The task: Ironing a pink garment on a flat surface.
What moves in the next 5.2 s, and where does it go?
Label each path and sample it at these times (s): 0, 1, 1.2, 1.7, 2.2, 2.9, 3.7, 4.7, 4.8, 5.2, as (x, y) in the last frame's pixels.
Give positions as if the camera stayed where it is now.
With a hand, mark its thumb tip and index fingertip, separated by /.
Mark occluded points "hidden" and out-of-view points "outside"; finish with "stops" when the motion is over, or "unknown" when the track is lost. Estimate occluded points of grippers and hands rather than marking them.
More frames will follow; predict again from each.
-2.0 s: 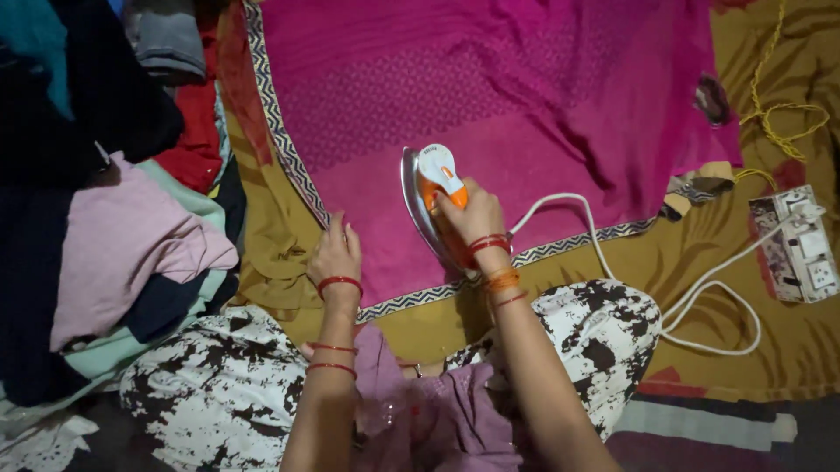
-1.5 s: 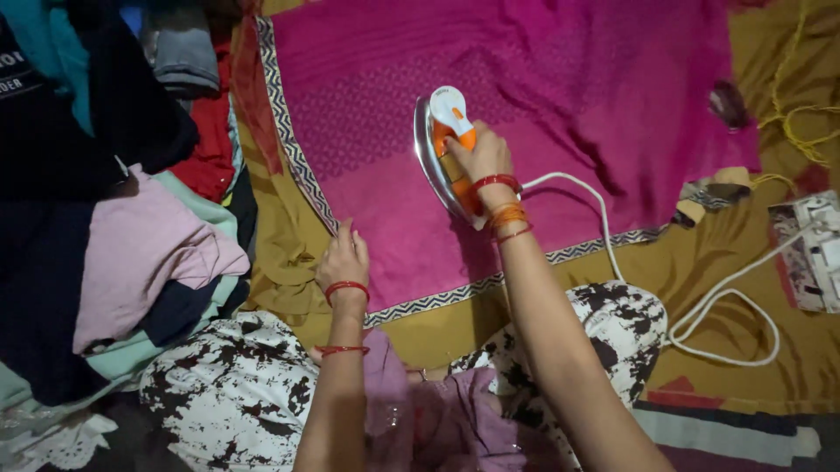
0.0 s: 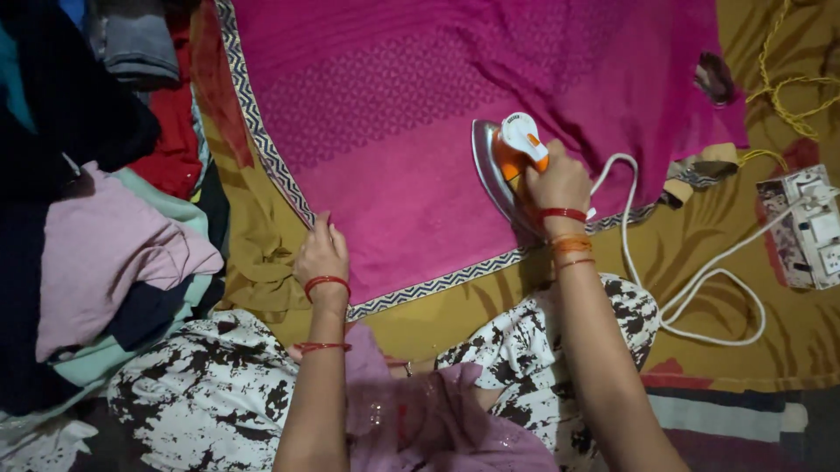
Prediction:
orange and white clothes iron: (517, 174) (507, 187) (504, 171) (490, 105) (460, 181) (414, 132) (362, 114) (342, 150) (339, 130) (324, 67)
left hand: (332, 226)/(325, 214) (333, 227)/(326, 215) (331, 225)/(324, 213) (334, 226)/(327, 212) (335, 227)/(329, 215) (337, 224)/(331, 212) (339, 221)/(332, 209) (308, 156)/(278, 119) (302, 153)/(278, 117) (309, 159)/(294, 127)
right hand: (529, 167)/(550, 157) (520, 184)/(535, 167) (516, 163)/(529, 151) (506, 97)/(519, 86) (469, 172)/(479, 160) (427, 123)/(434, 110) (373, 104)/(380, 92) (329, 132)/(357, 127) (326, 108)/(356, 107) (306, 31)/(336, 32)

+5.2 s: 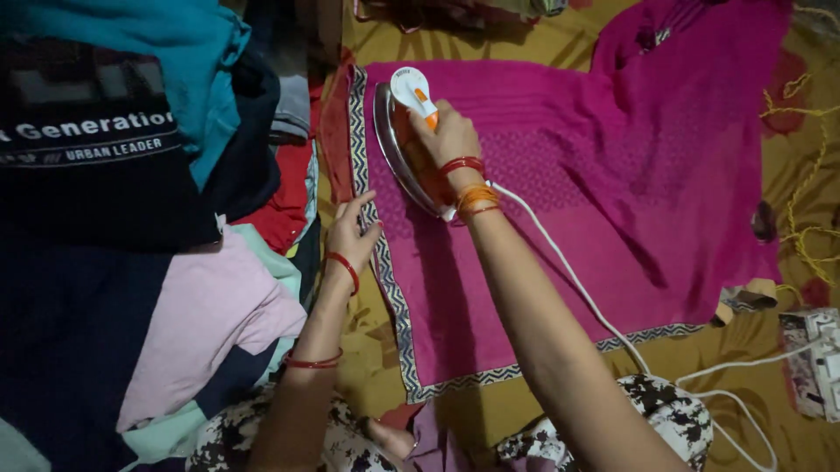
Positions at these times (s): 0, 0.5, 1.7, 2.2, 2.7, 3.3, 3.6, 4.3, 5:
orange and white clothes iron: (416, 144) (419, 176) (468, 152) (486, 167) (506, 160) (507, 171) (510, 222) (488, 237) (466, 259)
left hand: (379, 225)/(371, 192) (381, 232)/(375, 202) (388, 240)/(380, 215) (382, 237)/(377, 216) (379, 236)/(373, 216) (370, 235)/(370, 217) (384, 259)/(381, 240) (393, 273)/(391, 256) (401, 289)/(389, 273)
right hand: (412, 112)/(434, 116) (416, 154)/(440, 151) (470, 119)/(488, 128) (489, 138)/(506, 144) (510, 133)/(530, 141) (511, 144)/(527, 151) (514, 197)/(530, 197) (490, 216)/(505, 212) (468, 238)/(481, 237)

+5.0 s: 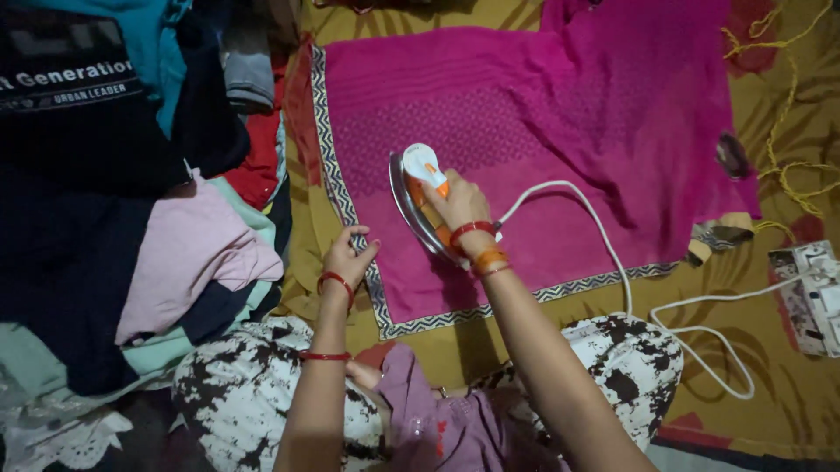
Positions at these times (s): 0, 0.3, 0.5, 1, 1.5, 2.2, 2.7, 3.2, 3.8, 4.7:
orange and white clothes iron: (429, 206) (421, 215) (416, 233) (397, 232) (401, 263) (397, 242) (394, 215) (420, 248) (419, 196) (487, 180)
left hand: (378, 245)/(367, 233) (376, 251)/(367, 238) (381, 281)/(374, 249) (381, 300)/(363, 245) (361, 253)/(337, 223) (360, 249)/(353, 219) (363, 251)/(356, 228) (375, 245)/(355, 222) (384, 241)/(360, 219) (384, 243)/(360, 219)
right hand: (425, 183)/(444, 185) (414, 192)/(436, 190) (408, 217)/(427, 207) (386, 211)/(408, 206) (392, 250)/(415, 241) (385, 225)/(410, 218) (384, 193)/(404, 192) (414, 229)/(437, 228) (411, 176)/(434, 177) (486, 154)/(504, 159)

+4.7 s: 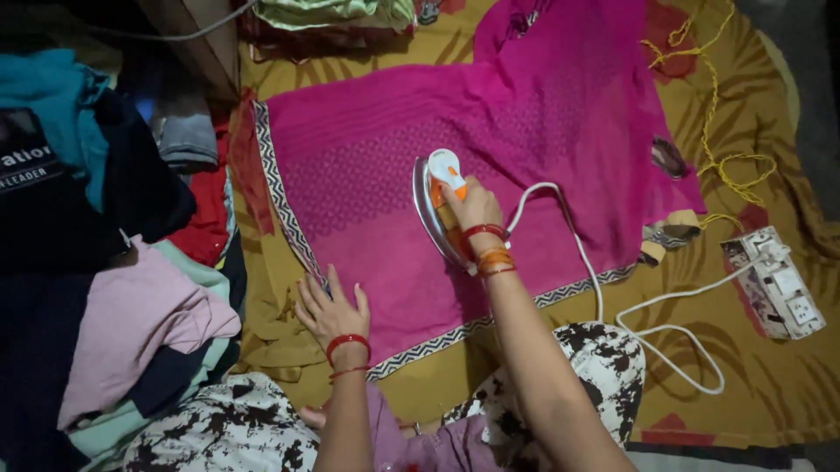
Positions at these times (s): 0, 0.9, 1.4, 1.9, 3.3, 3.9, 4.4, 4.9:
orange and white clothes iron: (449, 211) (490, 196) (532, 245) (533, 212) (492, 252) (450, 246) (430, 230) (407, 264)
right hand: (444, 186)/(463, 188) (488, 173)/(506, 175) (533, 227)/(549, 225) (533, 191)/(557, 189) (503, 242)/(508, 232) (435, 241)/(452, 221) (416, 221)/(439, 211) (392, 263)/(413, 242)

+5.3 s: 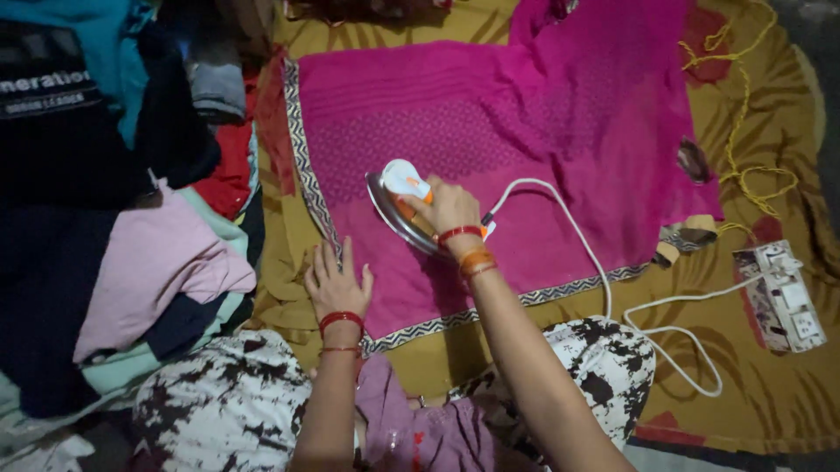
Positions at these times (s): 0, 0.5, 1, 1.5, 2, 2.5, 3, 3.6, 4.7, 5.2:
orange and white clothes iron: (415, 211) (411, 262) (404, 219) (429, 263) (423, 199) (483, 221) (503, 175) (535, 219) (547, 256) (531, 260)
left hand: (364, 265)/(344, 238) (357, 266)/(336, 239) (359, 262)/(338, 234) (365, 246)/(338, 228) (371, 245)/(338, 231) (372, 246)/(338, 231) (369, 249)/(336, 236) (366, 251)/(333, 236) (361, 293)/(313, 270) (357, 326)/(320, 287)
right hand: (401, 199)/(429, 193) (397, 262)/(417, 238) (389, 208)/(413, 197) (425, 246)/(444, 233) (420, 186)/(445, 186) (482, 207)/(505, 208) (506, 156)/(527, 160) (537, 202)/(557, 206) (554, 254)/(553, 235) (535, 249)/(524, 241)

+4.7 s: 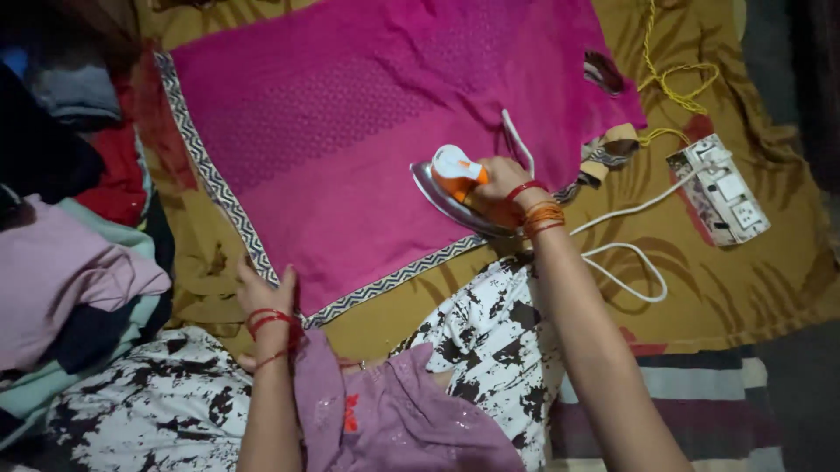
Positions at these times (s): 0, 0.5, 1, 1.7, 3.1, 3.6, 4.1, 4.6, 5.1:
orange and white clothes iron: (469, 194) (452, 202) (445, 210) (396, 233) (346, 267) (342, 244) (334, 228) (336, 244) (325, 201)
left hand: (292, 268)/(238, 254) (299, 301)/(249, 270) (299, 303)/(252, 262) (291, 283)/(247, 254) (287, 277)/(249, 258) (280, 276)/(237, 259) (276, 279)/(237, 252) (288, 270)/(264, 245) (283, 276)/(250, 243)
right hand: (474, 191)/(472, 172) (453, 189)/(441, 183) (446, 209)/(437, 197) (394, 233)/(394, 219) (351, 276)/(346, 259) (344, 243)/(340, 231) (332, 220)/(337, 206) (326, 233)/(341, 212) (311, 181)/(333, 171)

